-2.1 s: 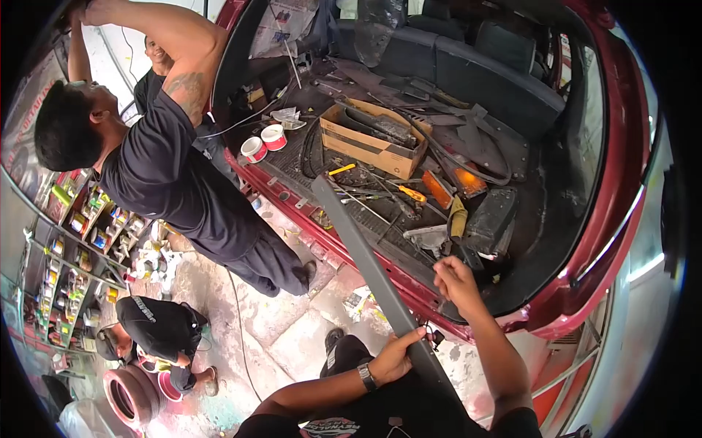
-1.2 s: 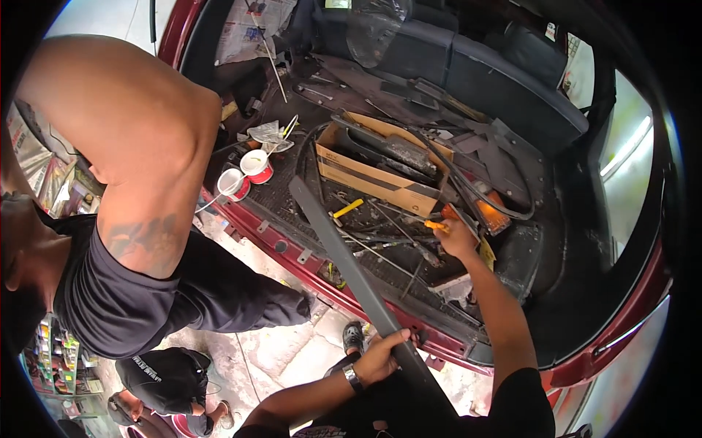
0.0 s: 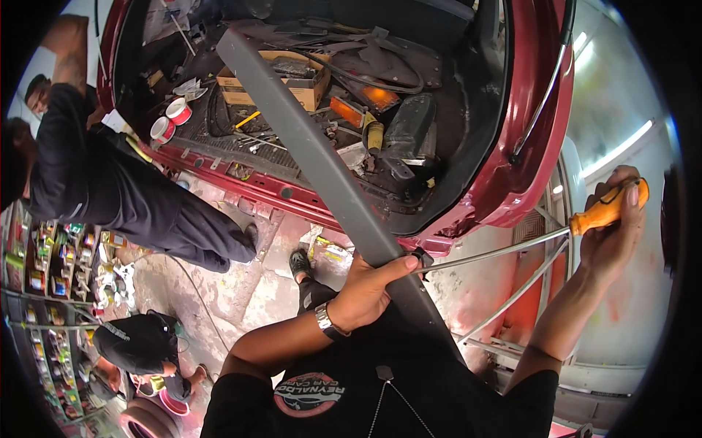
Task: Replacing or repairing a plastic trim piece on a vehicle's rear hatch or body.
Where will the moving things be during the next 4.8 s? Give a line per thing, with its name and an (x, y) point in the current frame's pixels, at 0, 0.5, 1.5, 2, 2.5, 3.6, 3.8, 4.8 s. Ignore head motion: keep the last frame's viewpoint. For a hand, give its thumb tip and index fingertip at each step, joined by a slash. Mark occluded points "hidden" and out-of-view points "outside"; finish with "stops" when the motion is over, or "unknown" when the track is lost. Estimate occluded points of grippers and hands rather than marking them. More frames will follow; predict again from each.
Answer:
long gray plastic trim piece: (347, 201) (342, 210) (327, 217) (340, 225) (348, 225) (344, 230) (348, 224) (334, 229)
orange-handled screwdriver: (575, 226) (574, 230) (537, 291) (546, 293) (565, 297) (553, 307) (567, 226) (398, 234)
left hand: (411, 261)/(408, 255) (411, 267)/(412, 259) (387, 249)/(387, 250) (395, 253)/(397, 256) (402, 255)/(403, 258) (394, 254)/(394, 258) (397, 252)/(398, 259) (372, 251)/(383, 253)
right hand: (634, 186)/(617, 176) (628, 185)/(611, 177) (601, 284)/(602, 226) (602, 288)/(608, 203) (613, 276)/(615, 194) (581, 267)/(591, 167) (623, 191)/(614, 142) (395, 273)/(400, 260)

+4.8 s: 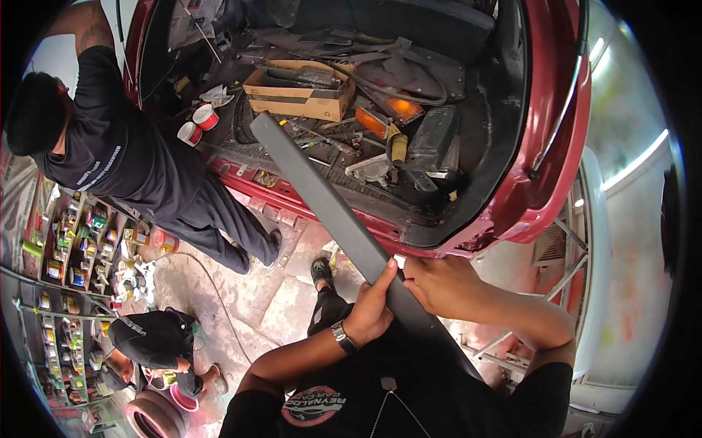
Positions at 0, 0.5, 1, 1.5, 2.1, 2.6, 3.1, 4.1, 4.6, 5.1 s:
long gray plastic trim piece: (355, 239) (335, 225) (311, 216) (303, 207) (329, 205) (347, 217) (343, 229) (337, 252) (350, 265) (361, 263)
orange-handled screwdriver: (425, 249) (394, 253) (388, 239) (390, 237) (479, 192) (506, 217) (489, 227) (446, 249) (461, 287) (487, 283)
small black bracket with wire: hidden hidden (348, 244) (340, 233) (374, 234) (397, 248) (391, 256) (380, 269) (394, 279) (406, 280)
left hand: (391, 262)/(402, 264) (367, 244)/(379, 253) (335, 230)/(342, 239) (327, 221)/(333, 229) (353, 222)/(360, 232) (375, 237)/(381, 242) unknown
right hand: (412, 285)/(418, 272) (388, 253)/(387, 245) (378, 204)/(381, 208) (390, 200)/(392, 206) (561, 105)/(543, 130) (605, 154)/(581, 177) unknown

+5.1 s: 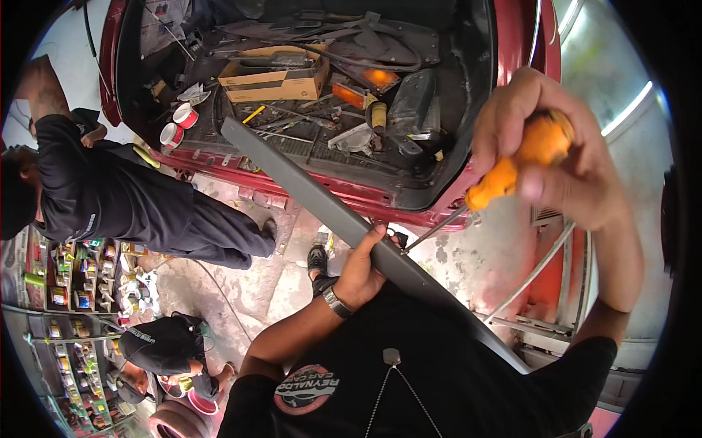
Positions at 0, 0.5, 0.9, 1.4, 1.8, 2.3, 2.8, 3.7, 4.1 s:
long gray plastic trim piece: (351, 228) (347, 223) (328, 222) (316, 218) (296, 213) (279, 199) (290, 194) (320, 208) (331, 225)
orange-handled screwdriver: (475, 199) (413, 249) (392, 248) (377, 230) (393, 199) (387, 201) (385, 183) (427, 226) (440, 240)
small black bracket with wire: (399, 240) hidden hidden hidden hidden (322, 207) (337, 206) (389, 225) (403, 239)
left hand: (381, 228)/(383, 232) (374, 224)/(382, 230) (361, 225)/(368, 228) (347, 222)/(353, 226) (320, 213)/(326, 218) (301, 200)/(310, 208) (314, 201)/(322, 206) (356, 231)/(362, 221) (387, 261)/(382, 234)
right hand: (518, 180)/(519, 133) (402, 252)/(408, 242) (382, 248)/(388, 241) (370, 232)/(367, 225) (371, 175)/(373, 176) (377, 172)/(378, 175) (364, 186)/(362, 190) (391, 244)/(400, 213) (402, 258)/(412, 223)

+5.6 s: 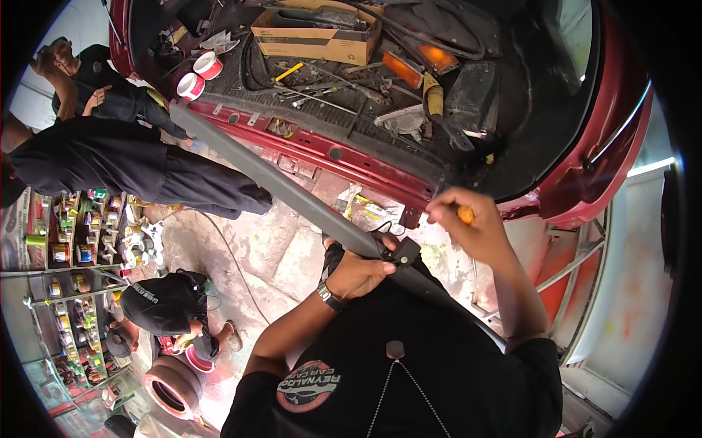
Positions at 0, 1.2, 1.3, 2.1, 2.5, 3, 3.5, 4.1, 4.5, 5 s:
long gray plastic trim piece: (342, 232) (280, 209) (278, 206) (281, 204) (281, 209) (282, 210) (279, 215) (267, 227) (269, 226) (279, 219)
small black bracket with wire: (405, 253) (349, 226) (348, 224) (356, 226) (360, 231) (360, 240) (356, 240) (347, 245) (345, 242) (353, 233)
left hand: (392, 271)/(391, 244) (338, 244)/(332, 221) (337, 243)/(331, 218) (344, 245)/(339, 221) (347, 252)/(342, 226) (347, 258)/(345, 232) (342, 261)/(340, 233) (337, 265)/(331, 239) (336, 261)/(330, 236) (340, 252)/(337, 229)
right hand: (436, 215)/(435, 212) (418, 154)/(424, 153) (419, 155)/(424, 154) (420, 156)/(425, 152) (420, 157)/(421, 154) (419, 155)/(420, 153) (421, 152)/(421, 150) (415, 155)/(415, 155) stops

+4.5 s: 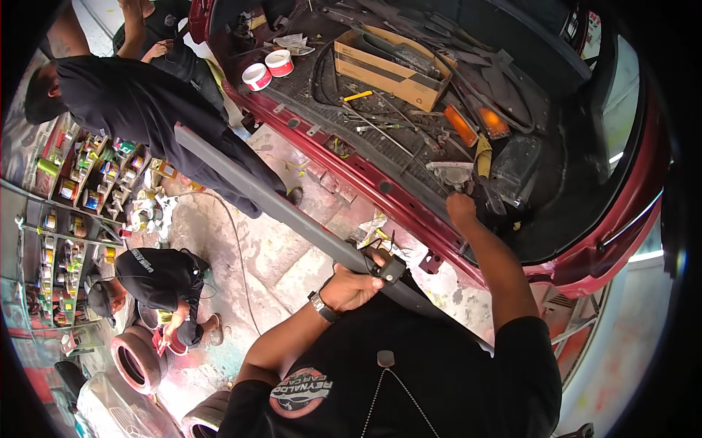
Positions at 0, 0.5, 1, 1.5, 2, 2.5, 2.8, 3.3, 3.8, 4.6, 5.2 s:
long gray plastic trim piece: (322, 239) (334, 234) (343, 228) (343, 233) (348, 227) (339, 224) (351, 220) (360, 222) (356, 228) (361, 227) (368, 225)
orange-handled screwdriver: hidden hidden hidden hidden hidden (458, 214) (452, 273) (450, 274) (450, 283) (449, 288) (440, 293)
small black bracket with wire: (392, 270) (399, 264) (402, 262) (404, 262) (407, 259) (406, 257) (415, 254) (422, 256) (421, 264) (423, 265) (429, 261)
left hand: (380, 286)/(378, 262) (384, 279)/(384, 258) (389, 275)/(391, 254) (390, 276)/(391, 255) (393, 271)/(394, 252) (389, 271)/(391, 249) (398, 267)/(401, 247) (404, 270)/(408, 249) (406, 276)/(413, 258) (408, 276)/(415, 257) (413, 272)/(421, 254)
right hand: (453, 205)/(453, 206) (452, 207)/(451, 208) (451, 209)/(450, 208) (456, 209)/(456, 209) (459, 209)/(459, 208) (447, 209)/(449, 207) (428, 272)/(432, 267) (425, 273)/(429, 270) (425, 281)/(426, 279) (422, 282)/(429, 283) (427, 278)/(432, 272)

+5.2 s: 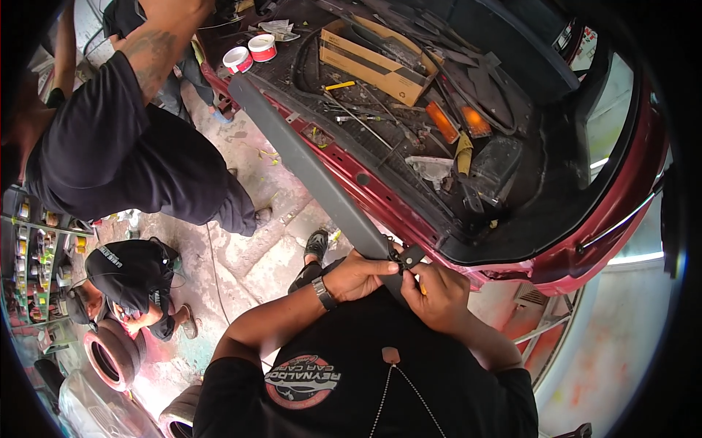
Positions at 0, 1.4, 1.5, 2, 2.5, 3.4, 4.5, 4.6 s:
long gray plastic trim piece: (349, 217) (361, 225) (359, 226) (358, 226) (357, 225) (360, 226) stops
orange-handled screwdriver: (423, 289) (585, 314) (575, 310) (557, 292) (553, 286) (551, 290) (542, 287) (541, 284)

